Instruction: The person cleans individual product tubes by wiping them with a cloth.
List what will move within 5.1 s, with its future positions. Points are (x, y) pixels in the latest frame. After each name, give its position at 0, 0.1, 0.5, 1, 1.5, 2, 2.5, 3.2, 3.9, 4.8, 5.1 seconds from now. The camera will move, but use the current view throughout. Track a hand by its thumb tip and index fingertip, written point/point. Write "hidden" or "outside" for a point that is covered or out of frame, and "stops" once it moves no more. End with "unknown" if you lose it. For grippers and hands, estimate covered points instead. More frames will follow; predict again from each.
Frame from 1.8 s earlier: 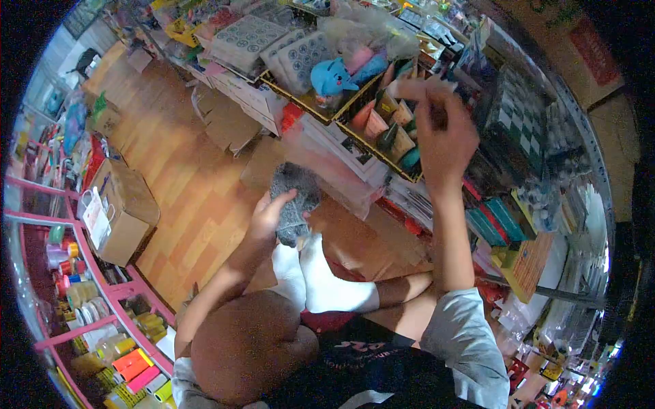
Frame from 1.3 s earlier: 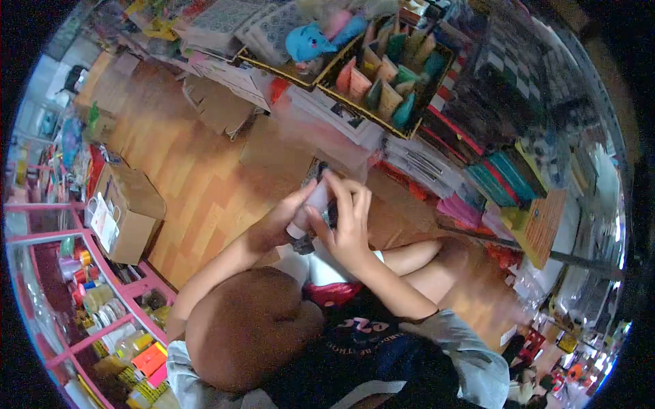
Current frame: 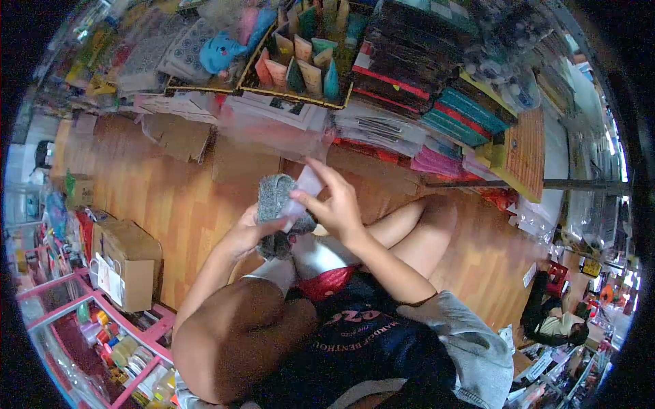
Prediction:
grey cloth: (275, 210) (280, 212) (279, 214) (277, 211) (271, 207) (277, 217) (251, 203) (232, 202) (218, 202) stops
pale lilac tube with white cap: (303, 191) (310, 190) (309, 196) (311, 200) (303, 196) (309, 201) (338, 110) (338, 14) hidden hidden hidden
left hand: (281, 214)/(289, 203) (289, 226)/(293, 205) (292, 228)/(294, 207) (284, 214)/(289, 206) (282, 215)/(280, 199) (286, 225)/(282, 216) (261, 201)/(257, 203) (238, 202)/(240, 205) (222, 198)/(225, 199) (225, 205)/(227, 209) (220, 202)/(220, 201)
right hand: (295, 195)/(311, 161) (307, 186)/(322, 154) (308, 195)/(321, 160) (306, 207)/(319, 184) (310, 189)/(320, 189) (323, 204)/(320, 201) (318, 126)/(343, 91) (318, 29)/(332, 14) (321, 7)/(328, 4) (306, 25)/(317, 16) (307, 31)/(323, 26)

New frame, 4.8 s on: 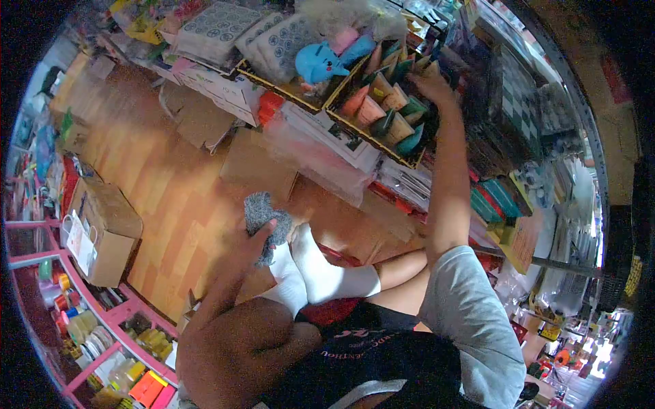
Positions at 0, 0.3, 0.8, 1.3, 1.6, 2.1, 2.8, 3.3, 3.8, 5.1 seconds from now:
grey cloth: (265, 223) (267, 221) (258, 219) (267, 221) (293, 230) (370, 251) (350, 234) (355, 232) (378, 243) (370, 250)
yellow tube: hidden hidden hidden hidden hidden hidden hidden (419, 3) (343, 234) (354, 252)
left hand: (275, 223)/(272, 226) (275, 220)/(270, 218) (263, 217)/(259, 212) (270, 217)/(270, 211) (273, 221)/(293, 215) (299, 252)/(295, 243) (401, 60)/(392, 54) outside (342, 207)/(329, 199) (359, 223)/(351, 225)
right hand: (402, 75)/(410, 69) (402, 82)/(410, 79) (419, 73)/(419, 68) (404, 86)/(430, 67) (296, 261)/(287, 234) (371, 244)/(371, 231) (365, 218)/(350, 222) (376, 218)/(358, 218) (397, 243)/(384, 208) (366, 243)/(378, 204)

